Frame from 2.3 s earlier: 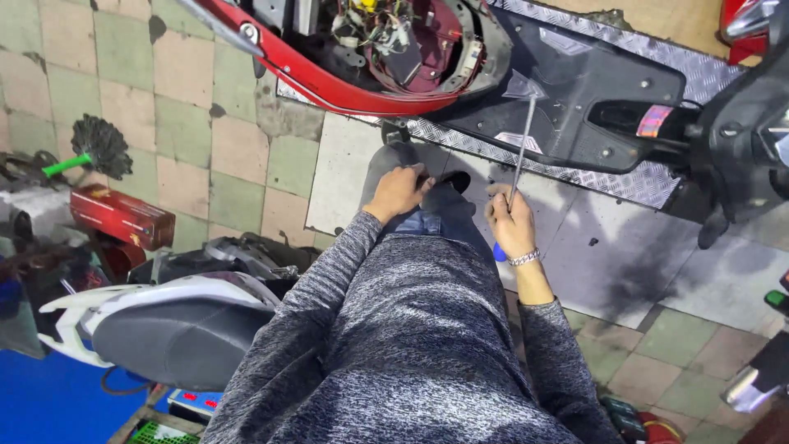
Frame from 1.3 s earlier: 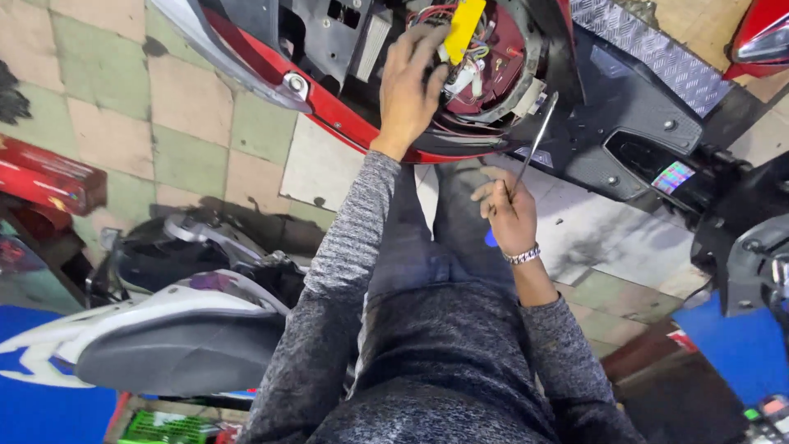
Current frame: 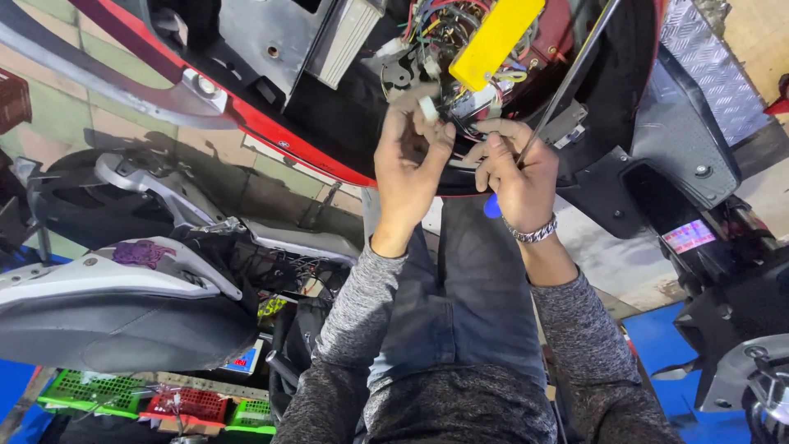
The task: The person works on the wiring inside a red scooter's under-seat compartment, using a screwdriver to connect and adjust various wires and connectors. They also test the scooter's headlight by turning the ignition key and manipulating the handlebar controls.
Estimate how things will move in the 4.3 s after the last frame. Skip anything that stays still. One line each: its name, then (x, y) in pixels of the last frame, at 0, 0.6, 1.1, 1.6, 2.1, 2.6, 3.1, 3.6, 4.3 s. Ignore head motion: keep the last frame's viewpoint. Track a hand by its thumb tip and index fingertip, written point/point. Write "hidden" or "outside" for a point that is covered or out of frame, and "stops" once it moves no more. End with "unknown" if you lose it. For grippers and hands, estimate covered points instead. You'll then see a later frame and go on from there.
long screwdriver with blue handle: (555, 101) (555, 102) (526, 106) (527, 108) (524, 111) (518, 109) (526, 102) (583, 91) (572, 70)
white wire connector: hidden (492, 108) (480, 149) (484, 167) (485, 166) (481, 162) (481, 157) (477, 137) (444, 132)
left hand: (446, 127)/(429, 92) (453, 165)/(453, 166) (452, 159)/(446, 150) (423, 111)/(414, 103) (442, 115)/(421, 117) (460, 150)/(446, 139) (460, 131)/(452, 132) (442, 119)/(441, 120) (376, 88)/(400, 82)
right hand: (495, 133)/(481, 128) (489, 119)/(501, 106) (472, 155)/(482, 148) (483, 155)/(485, 149) (488, 155)/(486, 154) (484, 153)/(482, 148) (498, 146)/(490, 152) (523, 107)/(527, 87) (537, 74)/(540, 60)

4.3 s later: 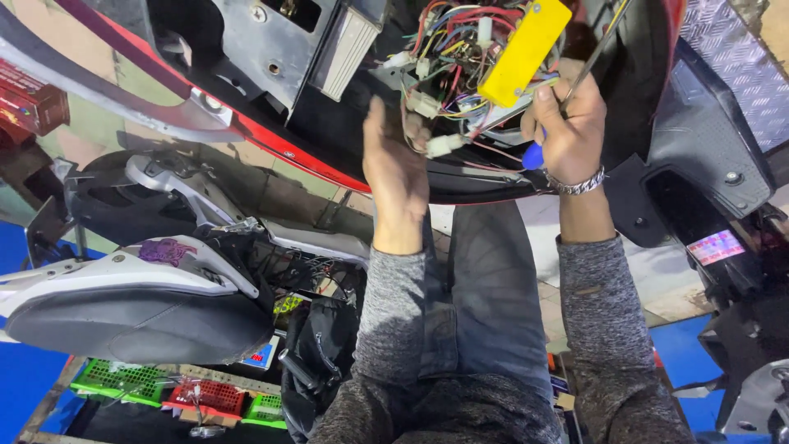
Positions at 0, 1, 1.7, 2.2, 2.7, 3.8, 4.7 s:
long screwdriver with blue handle: (578, 81) (574, 81) (572, 86) (568, 88) (564, 90) (572, 91) (583, 88)
white wire connector: (445, 144) (443, 146) (454, 134) (461, 128) (464, 142) (438, 153) (447, 147)
left hand: (378, 101)/(403, 94) (420, 112)/(398, 77) (423, 150)/(419, 124) (439, 141)/(442, 116) (444, 147)/(445, 123) (415, 128)/(430, 149) (421, 141)/(428, 112)
right hand: (542, 85)/(546, 70) (534, 92)/(538, 70) (532, 96)/(538, 78) (526, 102)/(532, 89) (522, 109)/(528, 97) (527, 114)/(537, 105) (537, 96)/(547, 78)

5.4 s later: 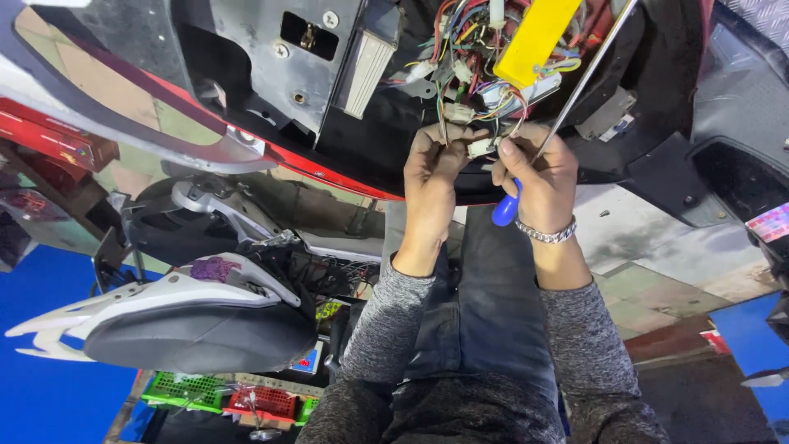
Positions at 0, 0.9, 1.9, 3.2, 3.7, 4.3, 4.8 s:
long screwdriver with blue handle: (567, 109) (558, 124) (558, 130) (554, 131) (602, 130) (527, 74) (521, 80)
wiring bundle with yellow module: (505, 52) (498, 56) (493, 60) (488, 63) (503, 48) (509, 44) (479, 66)
white wire connector: (481, 147) (489, 160) (484, 158) (481, 162) (479, 146) (493, 140) (464, 143)
left hand: (458, 142)/(462, 130) (475, 185)/(490, 150) (484, 172)/(479, 149) (482, 170)/(477, 141) (472, 165)/(465, 145) (496, 145)/(517, 138) (489, 170)/(489, 150)
right hand: (504, 144)/(507, 137) (507, 141)/(508, 141) (505, 147)/(500, 142) (493, 158)/(493, 147) (499, 148)/(518, 150) (482, 144)/(467, 132) (464, 146)/(475, 151)

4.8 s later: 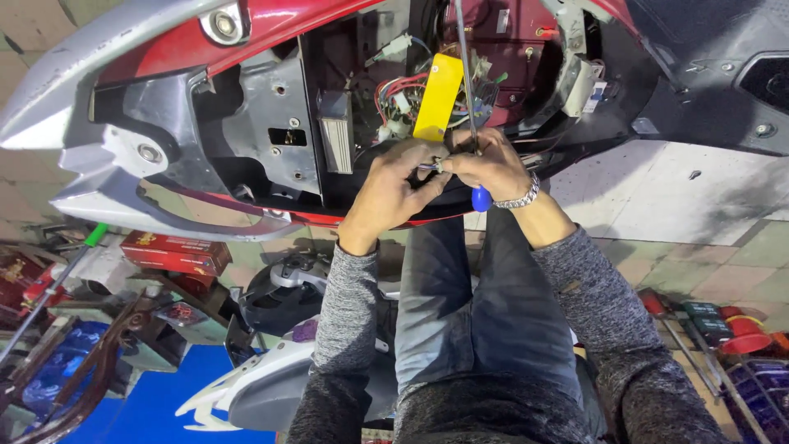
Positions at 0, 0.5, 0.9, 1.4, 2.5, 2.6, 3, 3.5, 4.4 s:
long screwdriver with blue handle: (470, 99) (525, 115) (749, 261) (725, 234) (530, 127) (571, 167) outside outside outside
wiring bundle with yellow module: (429, 104) (453, 87) (477, 113) (477, 113) (460, 107) (484, 126) (488, 137) stops
left hand: (452, 178)/(442, 164) (487, 189)/(472, 160) (638, 319)/(643, 297) (671, 343)/(645, 311) (465, 184)/(461, 173) (535, 210)/(526, 203) outside outside outside
right hand: (445, 165)/(455, 166) (499, 154)/(497, 139) (719, 279)/(711, 260) (645, 260)/(609, 255) (502, 160)/(496, 153) (547, 195)/(535, 188) outside outside outside

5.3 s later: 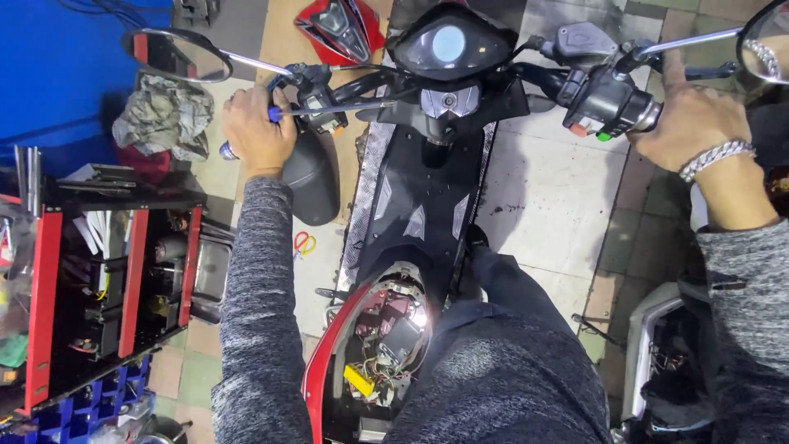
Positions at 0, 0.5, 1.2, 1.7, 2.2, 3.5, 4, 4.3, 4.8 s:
long screwdriver with blue handle: (335, 109) (334, 106) (332, 107) (329, 109) (327, 110) (443, 340) (388, 339) (371, 334) (359, 346)
left hand: (277, 92)/(270, 105) (277, 89)/(271, 106) (273, 89)/(268, 110) (272, 91)/(269, 111) (275, 92)/(269, 110) (467, 383)/(461, 375) (410, 392)/(407, 380) (398, 385)/(400, 381) (398, 389)/(398, 385)
right hand: (633, 131)/(672, 47) (658, 120)/(669, 61) (598, 139)/(665, 115) (594, 145)/(666, 119) (591, 141)/(667, 115) (436, 361)/(424, 360) (385, 349)/(386, 342) (385, 355)/(382, 348) (376, 361)/(374, 359)

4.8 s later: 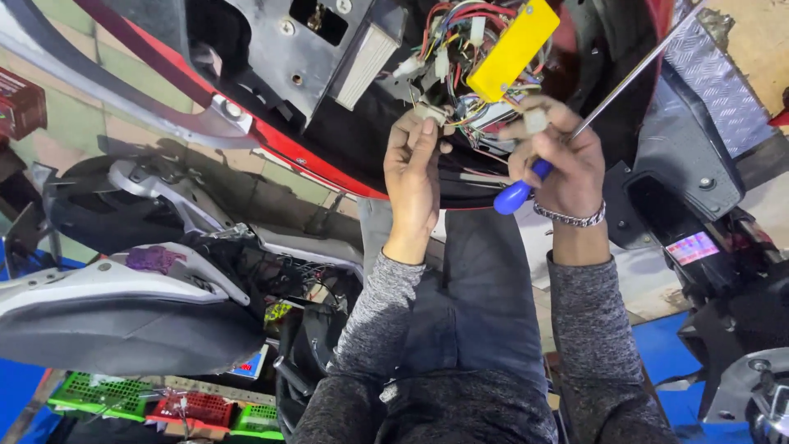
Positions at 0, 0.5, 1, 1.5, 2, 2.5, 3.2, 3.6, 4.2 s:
long screwdriver with blue handle: (598, 111) (630, 104) (527, 84) (495, 127) (499, 144) (504, 113) (531, 161) (557, 133) (569, 115)
wiring bundle with yellow module: (491, 59) (495, 66) (495, 63) (493, 59) (496, 57) (494, 55) (511, 56) (507, 54) (498, 54)
white wire connector: (535, 120) (548, 123) (495, 125) (466, 144) (470, 142) (468, 142) (466, 156) (468, 157) (479, 155)
left hand: (430, 127)/(425, 114) (484, 156)/(463, 143) (431, 157)/(448, 140) (435, 139)/(445, 127) (448, 138)/(450, 130) (449, 140)/(455, 146) (444, 152)/(453, 151) (449, 152)/(456, 144) (460, 162)/(427, 120)
right hand: (536, 135)/(524, 104) (537, 130)/(542, 128) (487, 136)/(484, 124) (470, 151)/(477, 131) (471, 148)/(482, 135) (467, 151)/(477, 138) (502, 161)/(507, 148) (507, 155)/(511, 151) (510, 149)/(517, 146)

